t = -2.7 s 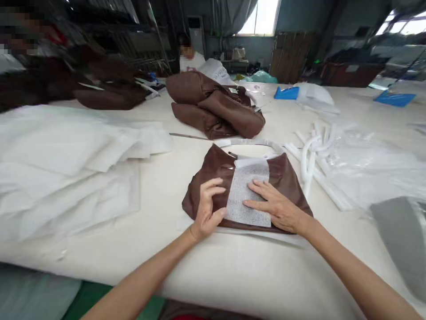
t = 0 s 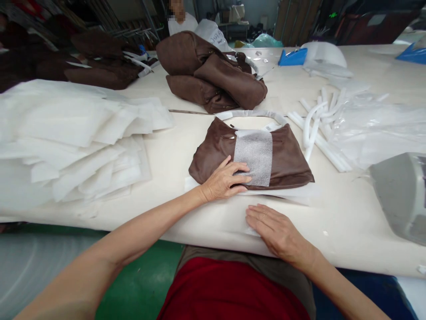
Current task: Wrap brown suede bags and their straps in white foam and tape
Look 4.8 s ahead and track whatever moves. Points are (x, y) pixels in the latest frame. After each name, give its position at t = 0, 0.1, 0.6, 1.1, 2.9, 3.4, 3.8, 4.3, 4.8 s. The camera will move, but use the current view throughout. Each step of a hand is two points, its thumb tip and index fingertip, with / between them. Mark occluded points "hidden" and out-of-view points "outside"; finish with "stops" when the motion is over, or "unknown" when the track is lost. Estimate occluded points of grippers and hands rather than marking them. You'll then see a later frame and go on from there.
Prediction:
wide white foam strip: (253, 160) (252, 159) (250, 156) (248, 155) hidden (252, 147) (251, 158) stops
left hand: (246, 189)/(250, 181) (245, 189)/(250, 182) (241, 193)/(245, 183) (241, 165)/(234, 169) unknown
right hand: (260, 226)/(245, 221) (261, 213)/(246, 211) (252, 170)/(256, 178) (256, 164)/(259, 174) outside outside unknown

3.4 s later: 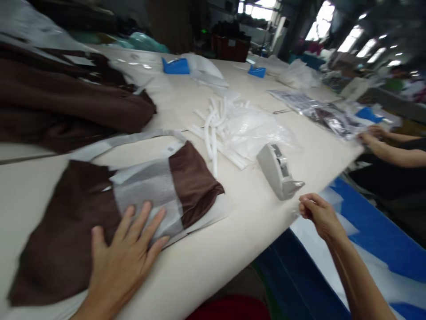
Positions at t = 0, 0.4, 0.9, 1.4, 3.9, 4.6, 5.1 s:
wide white foam strip: (148, 196) (152, 208) (149, 208) (149, 207) (152, 209) (149, 210) (149, 213)
left hand: (161, 235)/(165, 210) (164, 242)/(163, 217) (165, 245)/(159, 218) (166, 243)/(159, 217) (167, 241)/(158, 220) (128, 247)/(139, 226) (128, 249)/(136, 227)

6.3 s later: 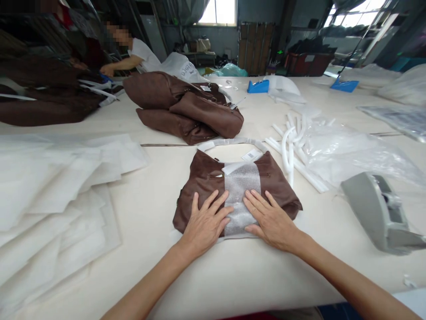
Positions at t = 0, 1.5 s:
left hand: (226, 218)/(233, 209) (197, 180)/(192, 180)
right hand: (249, 224)/(243, 197) (293, 243)/(287, 241)

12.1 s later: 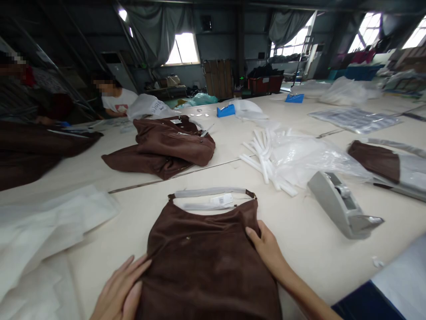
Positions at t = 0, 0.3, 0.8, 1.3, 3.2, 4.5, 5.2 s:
brown suede shoulder bag: (206, 262) (179, 278) (179, 278) (169, 275) (184, 226) (168, 273) (170, 278)
small white foam piece: hidden hidden hidden hidden hidden (251, 230) (245, 213)
right hand: (247, 228)/(246, 226) (229, 263)/(225, 252) (267, 204)/(264, 206) (249, 204)/(250, 199) unknown

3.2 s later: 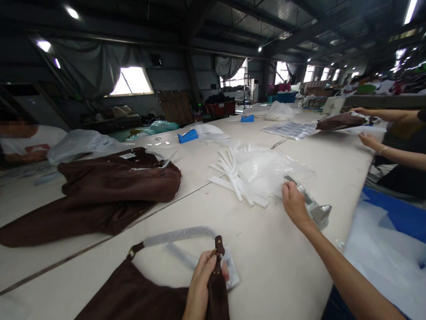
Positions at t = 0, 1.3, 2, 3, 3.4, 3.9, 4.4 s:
brown suede shoulder bag: (150, 298) outside outside outside outside outside outside
small white foam piece: hidden (236, 264) (225, 245) (226, 240) (218, 246) (217, 252) (217, 252)
left hand: (215, 253)/(219, 260) (220, 257)/(223, 266) (215, 234)/(216, 243) (223, 238)/(214, 253) (215, 241)/(209, 256) (218, 243)/(225, 240) (225, 240)/(229, 244)

